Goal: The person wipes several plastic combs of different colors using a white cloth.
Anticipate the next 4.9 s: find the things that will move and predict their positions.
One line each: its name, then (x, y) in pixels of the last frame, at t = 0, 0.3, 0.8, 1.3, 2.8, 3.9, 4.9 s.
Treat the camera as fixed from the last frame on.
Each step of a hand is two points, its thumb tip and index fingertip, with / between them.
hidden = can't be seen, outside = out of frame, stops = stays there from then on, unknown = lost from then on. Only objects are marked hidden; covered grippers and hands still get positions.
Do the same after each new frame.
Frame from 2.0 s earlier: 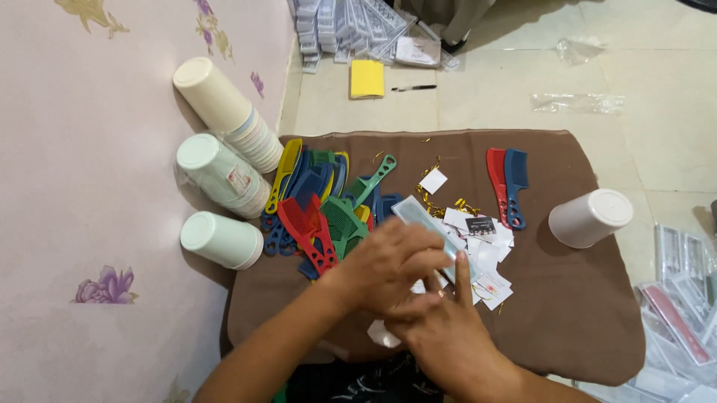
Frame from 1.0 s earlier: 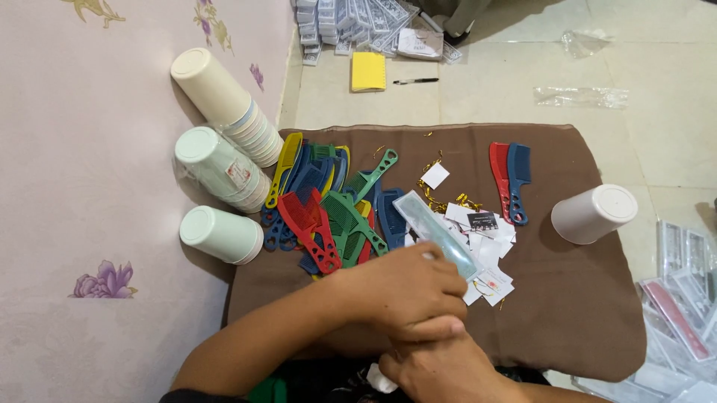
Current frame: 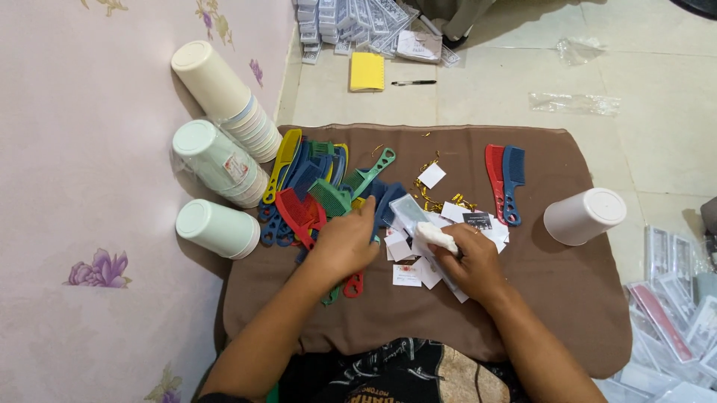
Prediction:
white cloth: (437, 237) (441, 236) (480, 222) (513, 216) (497, 215) (404, 252) (414, 241)
blue plastic comb: (384, 204) (377, 197) (438, 229) (456, 226) (439, 228) (376, 189) (514, 188)
left hand: (372, 245)/(368, 197) (371, 225)/(368, 205) (417, 264)/(430, 239) (419, 251)/(435, 219) (414, 232)/(426, 256) (394, 211)/(390, 208) (414, 233)/(419, 224)
right hand: (433, 241)/(434, 238) (440, 242)/(441, 233) (474, 225)/(476, 226) (500, 220)/(495, 215) (492, 226)/(492, 205) (446, 279)/(428, 233) (492, 212)/(501, 199)

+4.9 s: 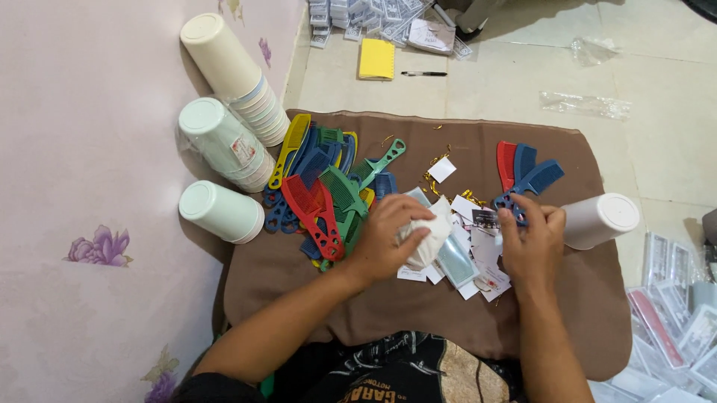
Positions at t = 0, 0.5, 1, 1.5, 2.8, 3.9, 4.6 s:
white cloth: (426, 235) (415, 241) (463, 229) (486, 225) (482, 241) (431, 272) (472, 263)
green plastic comb: (346, 195) (363, 212) (373, 218) (411, 209) (439, 229) (435, 238) (413, 268)
left hand: (427, 228)/(432, 219) (353, 210)/(367, 201) (358, 207)/(369, 200) (400, 217)/(404, 229) (425, 248)/(441, 231) (432, 245)/(431, 244) (413, 266)/(425, 267)
right hand: (504, 211)/(513, 198) (413, 271)/(409, 227) (454, 252)/(463, 222) (480, 229)/(507, 215) (490, 240)/(507, 224) (419, 276)/(421, 260) (482, 250)/(470, 233)

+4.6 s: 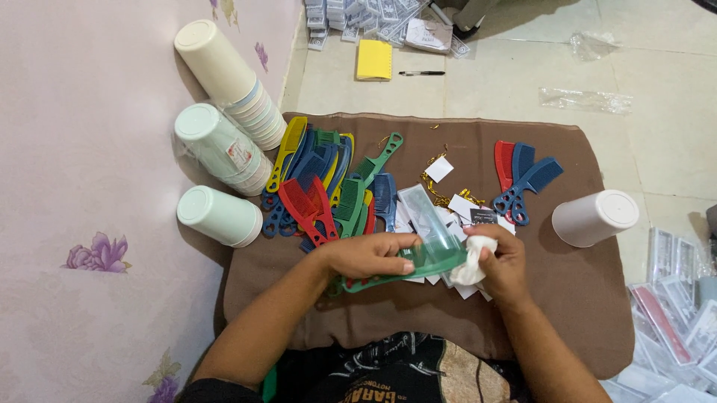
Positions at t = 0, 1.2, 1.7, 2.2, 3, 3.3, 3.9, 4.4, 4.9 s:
white cloth: (473, 261) (475, 231) (450, 266) (428, 276) (452, 263) (452, 263) (439, 270) (437, 270) (472, 254)
green plastic comb: (412, 266) (407, 247) (415, 257) (395, 222) (507, 162) (503, 182) stops
green plastic comb: (348, 209) (348, 209) (348, 209) (348, 209) (348, 209) (348, 209) (348, 209) (350, 207) (420, 251)
left hand: (413, 265)/(425, 265) (417, 244)/(428, 229) (421, 234)/(438, 244) (402, 222)/(406, 200) (407, 211)/(395, 170) (369, 194)/(367, 182) (361, 224)/(342, 180) (355, 213)/(351, 194) (427, 237)/(423, 225)
right hand: (482, 247)/(470, 231) (469, 231)/(489, 225) (441, 278)/(442, 255) (425, 279)/(425, 260) (506, 215)/(507, 201) (489, 210)/(503, 190) (427, 278)/(420, 256) (434, 262)/(426, 253) (496, 247)/(490, 242)

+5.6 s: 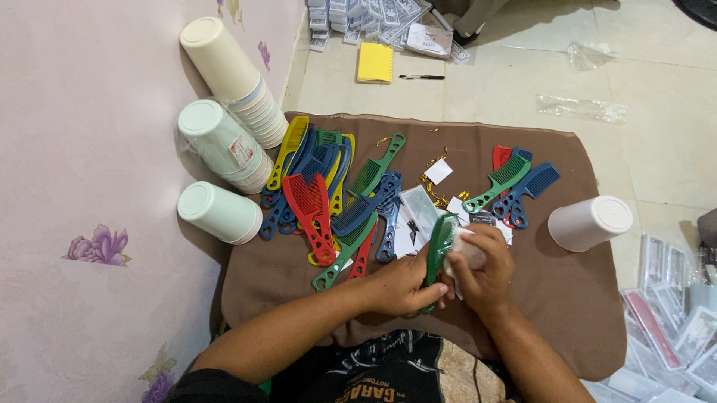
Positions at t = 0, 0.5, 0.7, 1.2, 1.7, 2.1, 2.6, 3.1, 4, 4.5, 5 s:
white cloth: (465, 250) (464, 244) (466, 249) (445, 254) (449, 253) (452, 252) (464, 246) (443, 253) (449, 251) (435, 257) (430, 260)
green plastic comb: (437, 257) (439, 243) (440, 259) (437, 240) (431, 239) (432, 246) (434, 264) (441, 239) (426, 226) (426, 220) (431, 229)
left hand: (447, 289)/(454, 236) (429, 270)/(439, 215) (432, 280)/(452, 235) (430, 273)/(443, 225) (433, 270)/(441, 223) (435, 280)/(447, 231) (441, 283)/(453, 243) (434, 268)/(447, 235) (421, 240)/(433, 224) (423, 241)/(422, 207) (415, 233)/(427, 228)
right hand: (451, 250)/(463, 233) (464, 238)/(470, 230) (461, 238)/(469, 227) (439, 248)/(444, 236) (445, 242)/(449, 229) (445, 247)/(453, 230) (462, 242)/(475, 220) (444, 255)/(449, 234) (452, 243)/(453, 236) (437, 259)/(438, 249) (437, 257)/(427, 254)

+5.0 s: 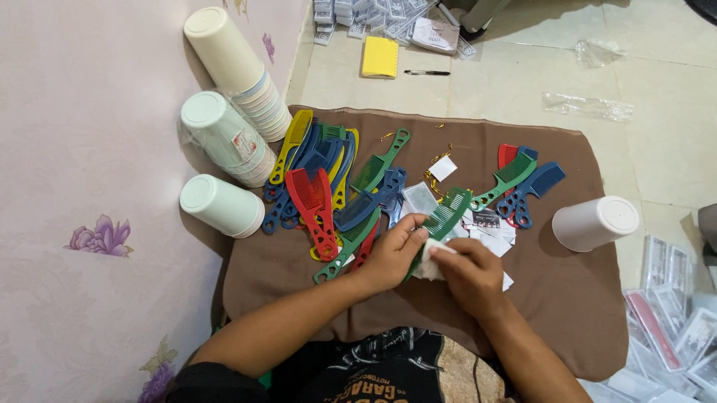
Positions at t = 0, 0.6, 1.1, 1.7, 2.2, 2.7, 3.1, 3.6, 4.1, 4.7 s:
white cloth: (434, 257) (485, 246) (496, 243) (452, 248) (450, 255) (441, 256) (488, 235) (464, 245) (486, 238) (465, 237)
green plastic comb: (438, 226) (448, 249) (433, 225) (434, 247) (448, 240) (447, 232) (453, 258) (445, 247) (454, 270) (442, 246)
left hand: (419, 230)/(430, 225) (431, 254)/(451, 227) (426, 242)/(431, 213) (429, 274)/(438, 217) (429, 273)/(438, 210) (428, 270)/(440, 211) (434, 278)/(457, 237) (431, 272)/(450, 230) (436, 277)/(468, 250) (434, 265)/(446, 220)
right hand: (441, 254)/(430, 251) (509, 234)/(495, 233) (528, 234)/(521, 231) (450, 238)/(450, 232) (455, 247)/(453, 243) (438, 247)/(436, 240) (495, 223)/(496, 219) (468, 237)/(467, 235) (489, 226)/(490, 225) (465, 231)/(464, 232)

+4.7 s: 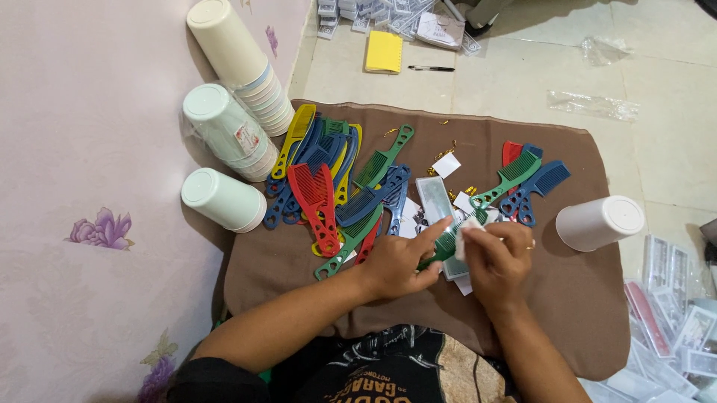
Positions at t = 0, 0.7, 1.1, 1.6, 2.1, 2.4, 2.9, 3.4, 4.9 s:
white cloth: (468, 236) (466, 248) (442, 258) (450, 258) (509, 232) (494, 230) (473, 250) (470, 250) (457, 257)
green plastic comb: (446, 245) (449, 222) (450, 221) (408, 206) (522, 168) (540, 212) stops
blue plastic comb: (372, 198) (372, 198) (372, 198) (372, 198) (372, 198) (394, 187) (413, 192) (431, 193) (458, 244)
left hand: (437, 263)/(450, 218) (437, 240)/(441, 207) (431, 248)/(439, 218) (417, 220)/(414, 201) (419, 218)/(422, 195) (404, 224)/(411, 200) (399, 213)/(401, 193) (406, 223)/(420, 197) (427, 240)/(422, 239)
right hand: (469, 230)/(467, 231) (477, 241)/(481, 242) (441, 246)/(439, 242) (445, 248)/(447, 248) (511, 214)/(524, 217) (496, 218)/(509, 212) (474, 235)/(477, 233) (473, 237)/(474, 236) (436, 270)/(451, 245)

